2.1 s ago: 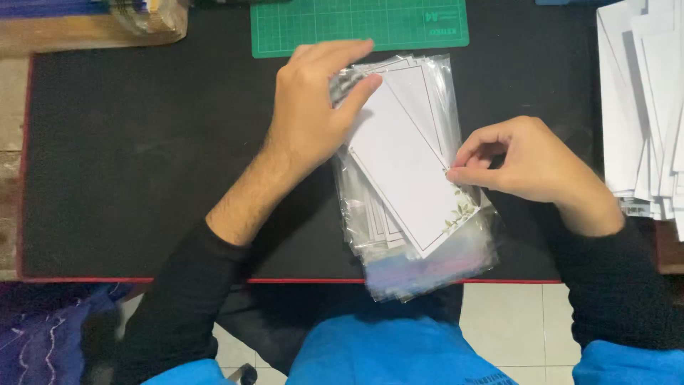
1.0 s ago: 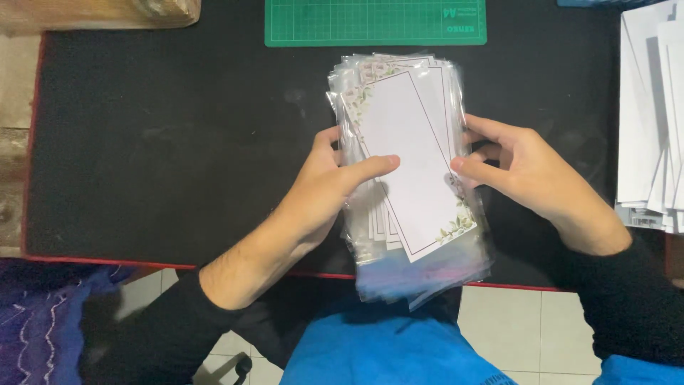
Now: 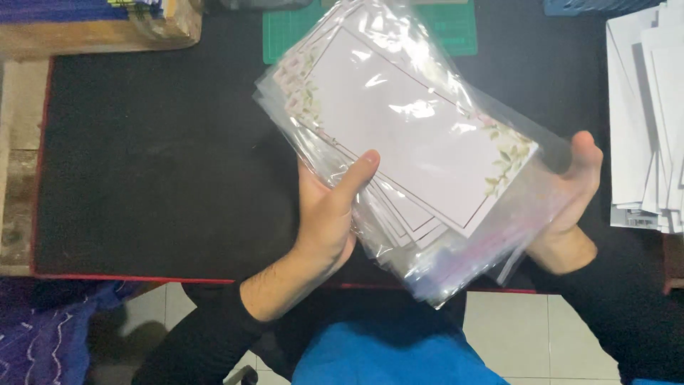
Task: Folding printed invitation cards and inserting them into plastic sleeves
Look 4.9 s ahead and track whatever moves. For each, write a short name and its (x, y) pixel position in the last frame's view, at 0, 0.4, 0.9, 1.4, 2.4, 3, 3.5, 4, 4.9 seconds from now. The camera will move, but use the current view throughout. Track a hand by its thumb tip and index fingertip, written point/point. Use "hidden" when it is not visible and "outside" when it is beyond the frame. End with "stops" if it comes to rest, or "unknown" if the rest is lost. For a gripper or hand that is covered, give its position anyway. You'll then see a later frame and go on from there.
stack of floral cards in plastic sleeves: (411, 144) (438, 118) (455, 87) (428, 43) (437, 51) (426, 76) stops
folded floral invitation card: hidden hidden hidden hidden (415, 31) (376, 109) (366, 140) (381, 181) (355, 184)
clear plastic sleeve: hidden hidden hidden hidden (431, 31) (395, 116) (379, 148) (397, 183) (381, 184)
left hand: (372, 158)/(332, 118) (408, 134)/(346, 103) (355, 100)/(346, 85) (370, 64)/(338, 61) (381, 101)/(386, 60) (331, 134)/(335, 140) (311, 166)/(318, 168) (359, 244)/(358, 161) (362, 154)/(368, 144)
right hand: (594, 133)/(469, 123) (466, 170)/(486, 140) (509, 107)/(512, 69) (481, 40)/(504, 35) (494, 80)/(509, 35) (491, 107)/(492, 88) (456, 149)/(455, 113) (448, 173)/(471, 170) (477, 142)/(488, 150)

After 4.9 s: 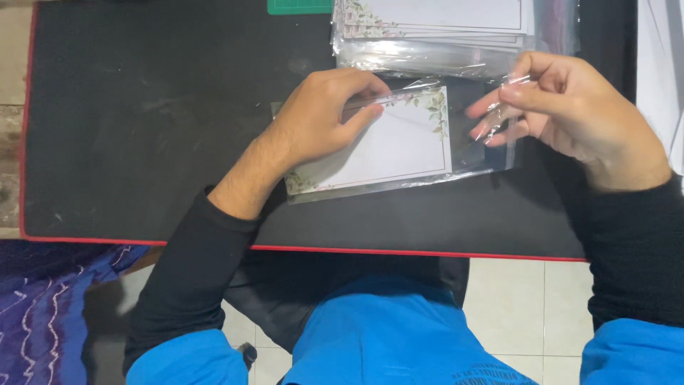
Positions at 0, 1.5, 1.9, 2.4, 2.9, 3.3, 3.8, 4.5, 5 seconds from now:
folded floral invitation card: (369, 143) (430, 130) (441, 133) (558, 69) (561, 145) (446, 153) (419, 142) (414, 150) (447, 171)
clear plastic sleeve: (395, 143) (390, 136) (395, 131) (369, 95) (310, 87) (256, 81) (223, 89) (221, 95) (221, 95)
left hand: (379, 108)/(384, 99) (331, 112)/(336, 108) (329, 105)/(329, 106) (300, 46)/(304, 50) (265, 35)/(266, 40) (193, 68)/(198, 67) (165, 106)/(148, 101) (361, 191)/(371, 99) (382, 178)/(413, 119)
right hand: (502, 95)/(513, 103) (509, 105)/(510, 82) (498, 109)/(499, 91) (645, 45)/(632, 40) (616, 95)/(607, 65) (508, 127)/(501, 101) (487, 134)/(477, 104) (472, 130)/(451, 106) (472, 135)/(420, 153)

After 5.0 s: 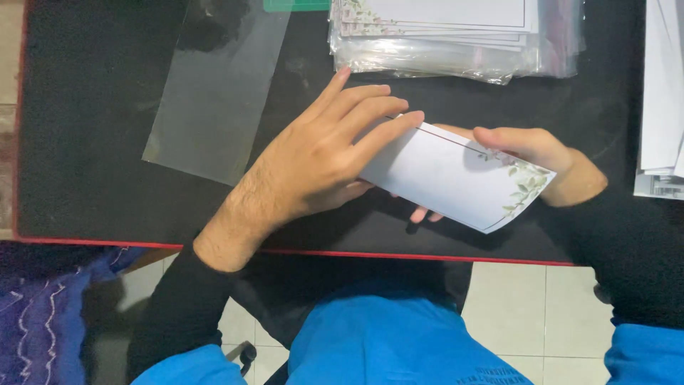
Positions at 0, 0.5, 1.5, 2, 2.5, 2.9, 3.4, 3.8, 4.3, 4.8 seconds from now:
folded floral invitation card: (449, 171) (457, 167) (395, 185) (402, 194) (398, 186) (391, 185) (388, 183) (384, 184) (390, 191) (398, 193)
left hand: (381, 178)/(413, 117) (406, 157)/(423, 113) (328, 154)/(325, 160) (333, 143)/(335, 152) (397, 237)/(406, 193) (406, 267)/(410, 229) (396, 251)/(410, 231) (397, 249)/(407, 236) (401, 256)/(404, 234) (407, 281)/(406, 241)
right hand: (475, 134)/(421, 152) (467, 128)/(411, 187) (465, 184)/(449, 147) (464, 202)/(488, 120) (422, 205)/(405, 153) (409, 192)/(389, 143) (407, 171)/(385, 127) (403, 225)/(372, 188) (395, 182)/(379, 127) (401, 172)/(391, 112)

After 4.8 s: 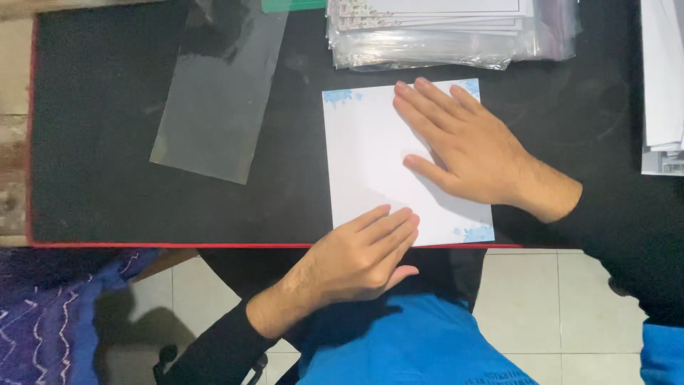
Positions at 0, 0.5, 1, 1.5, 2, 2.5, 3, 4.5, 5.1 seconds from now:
folded floral invitation card: (407, 164) (406, 165) (415, 206) stops
folded floral invitation card: hidden hidden outside (428, 47) (379, 135) (365, 139) (363, 144) (411, 138) hidden
clear plastic sleeve: hidden hidden outside (455, 49) (409, 130) (399, 132) (395, 134) (387, 129) (238, 124)
left hand: (419, 269)/(416, 229) (400, 202)/(396, 147) (417, 79)/(423, 19) (396, 80)/(399, 86) (371, 194)/(369, 156) (407, 113)/(421, 84) (401, 121)/(414, 94) (392, 119)/(395, 97) (239, 80)/(229, 70)
right hand: (408, 161)/(395, 101) (431, 223)/(404, 176) (435, 229)/(413, 207) (526, 112)/(497, 99) (493, 113)/(486, 106) (503, 98)/(495, 84) (480, 116)/(509, 84) (501, 119)/(510, 122) unknown

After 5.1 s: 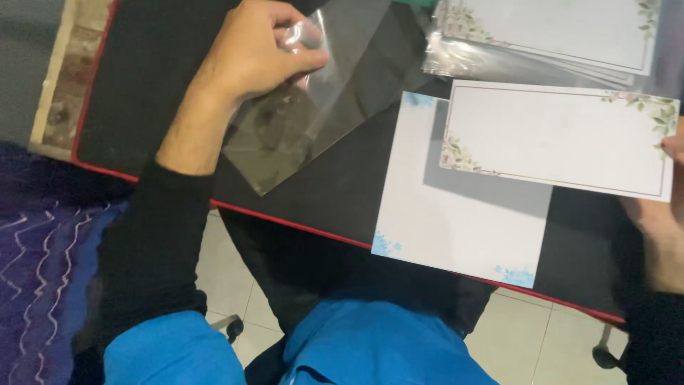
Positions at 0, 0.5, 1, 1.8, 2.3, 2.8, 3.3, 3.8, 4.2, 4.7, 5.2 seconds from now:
folded floral invitation card: hidden hidden (512, 179) (493, 172) (502, 175) (529, 177) (541, 174) (550, 171) (560, 167) (578, 131) (496, 179)
clear plastic sleeve: (315, 102) (314, 89) (313, 76) (318, 53) stops

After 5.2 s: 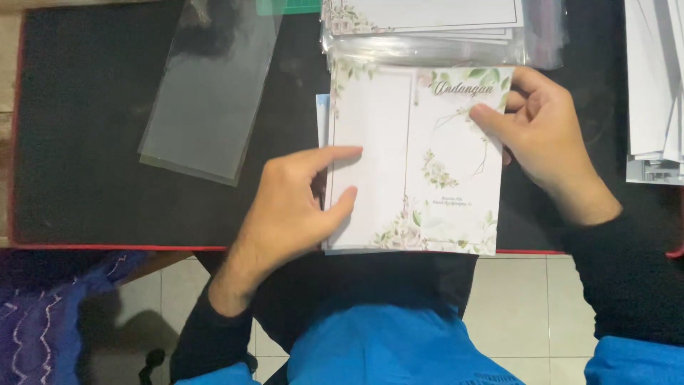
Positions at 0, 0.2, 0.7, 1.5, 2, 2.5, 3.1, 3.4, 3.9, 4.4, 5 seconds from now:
folded floral invitation card: (417, 158) (399, 183) (401, 168) (449, 170) (404, 175) (399, 172) (398, 178) (399, 167) stops
left hand: (353, 192)/(356, 151) (356, 225)/(354, 186) (340, 203)/(339, 167) (536, 340)/(523, 250) (400, 247)/(420, 208) (401, 261)/(413, 205) (398, 265)/(411, 212) (407, 256)/(414, 214) (360, 256)/(363, 216) (395, 211)/(387, 137) (394, 201)/(389, 134)
right hand: (473, 112)/(478, 83) (448, 137)/(451, 103) (455, 130)/(467, 78) (490, 170)/(475, 146) (444, 174)/(472, 104) (452, 163)/(461, 109) (418, 172)/(411, 114) (412, 210)/(394, 134) (421, 261)/(389, 176) stops

